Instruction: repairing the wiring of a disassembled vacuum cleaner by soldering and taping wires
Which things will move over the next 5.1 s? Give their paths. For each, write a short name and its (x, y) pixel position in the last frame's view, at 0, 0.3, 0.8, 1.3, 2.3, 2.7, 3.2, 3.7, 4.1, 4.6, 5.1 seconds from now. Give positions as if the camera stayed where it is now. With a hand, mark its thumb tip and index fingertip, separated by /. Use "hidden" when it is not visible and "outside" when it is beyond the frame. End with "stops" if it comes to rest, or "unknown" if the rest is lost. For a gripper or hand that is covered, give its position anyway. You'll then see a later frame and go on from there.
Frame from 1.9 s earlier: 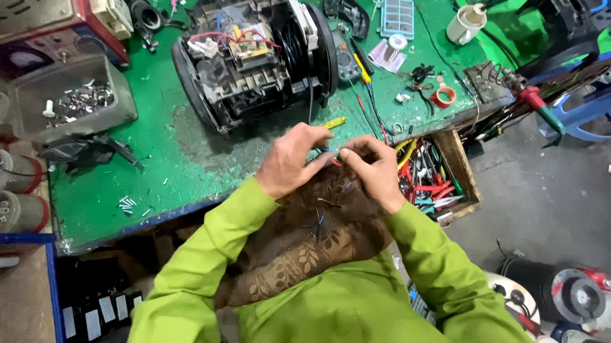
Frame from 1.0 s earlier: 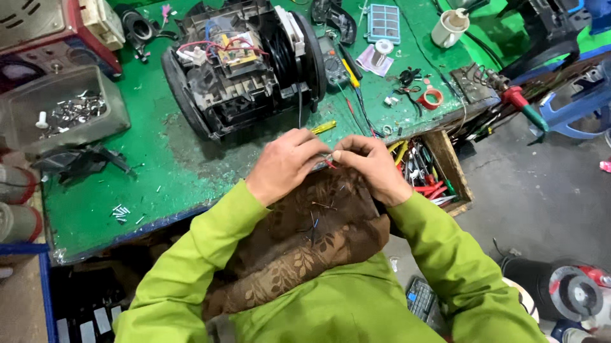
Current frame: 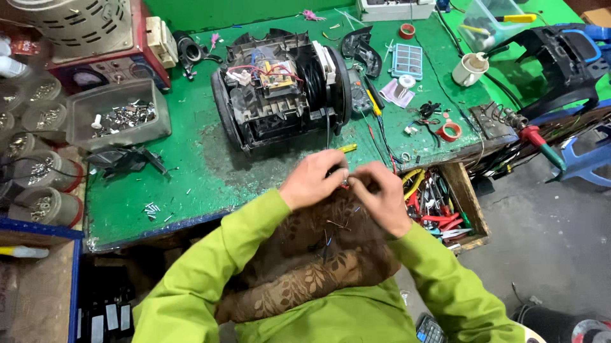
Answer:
black power cord with red and blue wires: (345, 181) (345, 183) (347, 183) (350, 185) (352, 188) (352, 193) (351, 194) (352, 195) (352, 186) (353, 189) (356, 182)
left hand: (346, 173)/(343, 170) (350, 177)/(353, 157) (349, 177)/(344, 175) (349, 190)/(346, 177) (352, 182)/(352, 179) (353, 186)/(351, 182) (354, 188)/(350, 184) (352, 193)/(347, 189) (353, 184)/(352, 179) (356, 177)/(350, 175) (355, 181)/(352, 171)
right hand: (350, 181)/(349, 178) (353, 175)/(353, 175) (353, 181)/(349, 181) (356, 179)/(356, 176) (355, 191)/(354, 182) (357, 195)/(356, 191) (353, 192)/(354, 186) (354, 195)/(353, 198) (359, 186)/(361, 184) (360, 182)/(357, 185) (364, 176)/(364, 176)

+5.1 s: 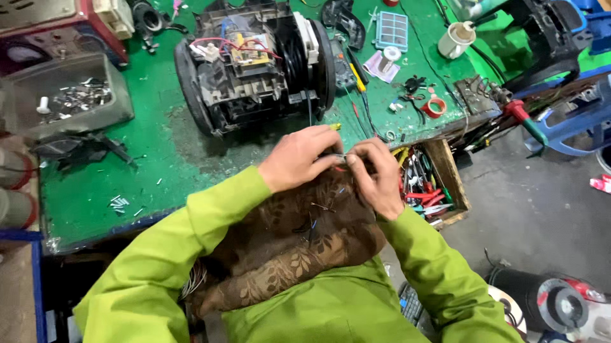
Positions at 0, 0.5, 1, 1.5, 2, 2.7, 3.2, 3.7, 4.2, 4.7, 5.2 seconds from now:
black power cord with red and blue wires: (341, 162) (343, 162) (336, 177) (335, 182) (322, 180) (322, 189) (325, 185) (322, 182) (321, 180) stops
small green-handled screwdriver: (485, 18) (485, 18) hidden hidden hidden (479, 24) (434, 80) (358, 175) (351, 175) (353, 174) (391, 158)
left hand: (340, 161)/(337, 151) (340, 164)/(333, 162) (324, 162)/(318, 161) (324, 187)/(318, 166) (327, 193)/(325, 189) (328, 204)/(328, 199) (331, 199)/(330, 196) (328, 201)/(327, 197) (328, 200)/(327, 198) (327, 199)/(326, 197) (321, 191)/(321, 194)
right hand: (349, 156)/(349, 156) (344, 168)/(342, 163) (348, 188)/(341, 186) (341, 203)/(345, 195) (405, 143)/(408, 138) (479, 20)/(479, 14) unknown

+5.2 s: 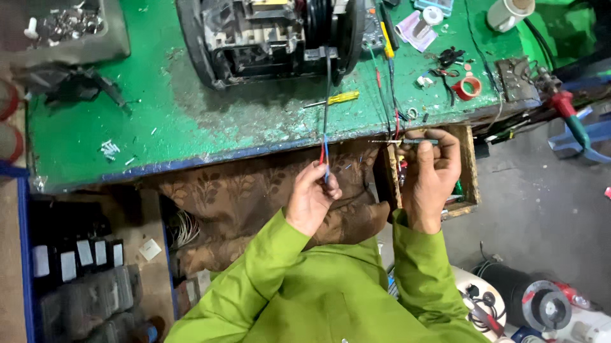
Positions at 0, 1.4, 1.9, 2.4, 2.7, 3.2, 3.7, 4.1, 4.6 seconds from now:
black power cord with red and blue wires: (324, 153) (331, 163) (332, 163) (332, 164) (331, 163) (332, 163) (337, 158) (331, 158) (329, 158)
red and green soldering iron: (562, 104) (568, 108) (555, 136) (482, 74) (481, 74) (479, 71) (487, 88) (472, 147) (411, 189)
left hand: (324, 167)/(324, 170) (340, 182)/(333, 179) (340, 183)/(337, 178) (339, 183)/(337, 178) (339, 183)/(336, 177) (340, 182)/(336, 177) (345, 179)/(342, 175) (339, 179)/(341, 175) (334, 176)/(335, 171)
right hand: (427, 141)/(433, 134) (554, 111)/(570, 113) (555, 137)/(561, 138) (482, 75)/(489, 75) (481, 75)/(487, 74) (479, 73)/(485, 72) (486, 89)/(492, 90) (471, 147)/(476, 142) (407, 184)/(420, 173)

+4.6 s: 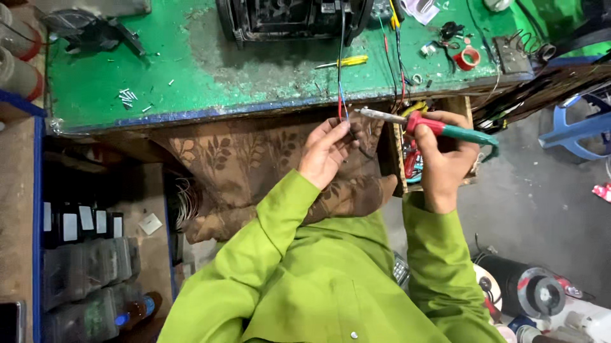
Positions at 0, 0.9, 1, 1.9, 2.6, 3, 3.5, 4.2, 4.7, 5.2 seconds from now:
black power cord with red and blue wires: (342, 108) (343, 107) (343, 106) (343, 106) (343, 106) (344, 109) (340, 118) (327, 112) (326, 113) (321, 117)
red and green soldering iron: (422, 123) (405, 114) (405, 113) (406, 109) (407, 106) (487, 98) outside (565, 65) stops
roll of red electrical tape: (467, 58) (467, 58) (467, 58) (467, 58) (467, 58) (467, 58) (467, 58) (467, 58) (487, 53) (351, 136)
left hand: (346, 125)/(347, 122) (348, 126)/(347, 125) (348, 127)/(348, 126) (348, 127)/(348, 127) (349, 126)/(348, 125) (347, 128)/(346, 126) (346, 138)/(338, 131) (324, 130)/(325, 127) (323, 129)/(325, 129) (327, 135)/(321, 129)
right hand: (418, 123)/(430, 114) (407, 116)/(416, 108) (406, 116)/(416, 108) (406, 112)/(415, 104) (408, 110)/(419, 102) (489, 104)/(499, 102) (602, 90)/outside (493, 75)/(496, 65) (478, 64)/(480, 64) (363, 121)/(350, 125)

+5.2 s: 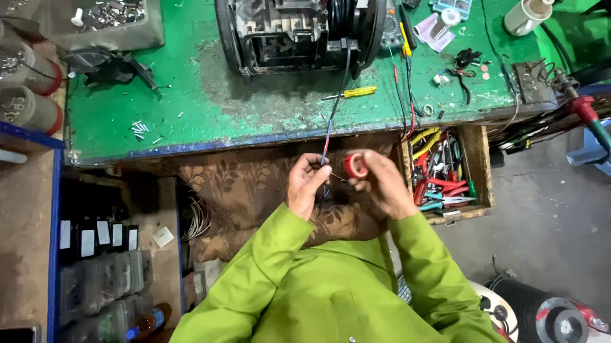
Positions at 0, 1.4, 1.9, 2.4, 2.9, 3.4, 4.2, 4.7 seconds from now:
black power cord with red and blue wires: (326, 148) (320, 149) (317, 146) (315, 149) (311, 149) (306, 144) (295, 141) (300, 141)
roll of red electrical tape: (356, 166) (335, 159) (307, 161) (310, 165) (308, 163) (313, 175) (298, 157) (284, 151)
left hand: (330, 167)/(326, 159) (317, 171)/(313, 161) (306, 170)/(298, 161) (303, 171)/(305, 163) (306, 164)/(305, 157) (304, 156)/(308, 157) (287, 157)/(285, 153) (289, 158)/(286, 151)
right hand: (369, 152)/(356, 154) (336, 164)/(335, 162) (312, 164)/(310, 162) (308, 172)/(309, 166) (303, 165)/(306, 162) (322, 193)/(319, 186) (306, 159)/(305, 147) (290, 169)/(294, 154)

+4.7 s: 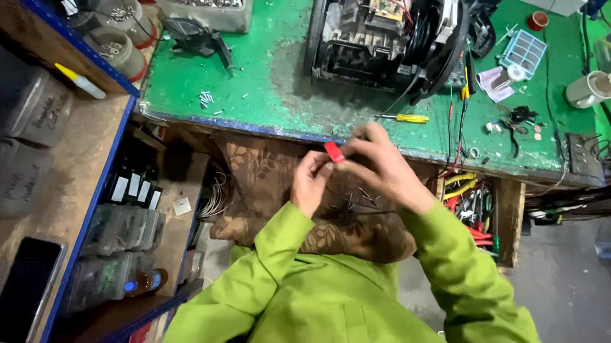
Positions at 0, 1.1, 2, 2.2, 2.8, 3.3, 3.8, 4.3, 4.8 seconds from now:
black power cord with red and blue wires: (346, 150) (333, 155) (335, 157) (338, 152) (339, 143) (328, 150) (344, 140) (323, 155) (343, 142)
roll of red electrical tape: (335, 152) (325, 140) (338, 144) (333, 151) (347, 168) (336, 143) (348, 165) (330, 129) (340, 155)
left hand: (331, 162)/(330, 155) (333, 161)/(324, 151) (332, 161)/(328, 151) (335, 161)/(325, 151) (328, 153)/(330, 154) (334, 156)/(329, 147) (332, 150)/(332, 152) (333, 155)/(327, 146) (333, 149)/(333, 148)
right hand: (336, 170)/(343, 158) (318, 139)/(332, 132) (341, 159)/(343, 149) (332, 133)/(340, 128) (349, 190)/(349, 178) (332, 137)/(341, 130) (350, 182)/(352, 175) (322, 135)/(337, 132) (338, 161)/(340, 154)

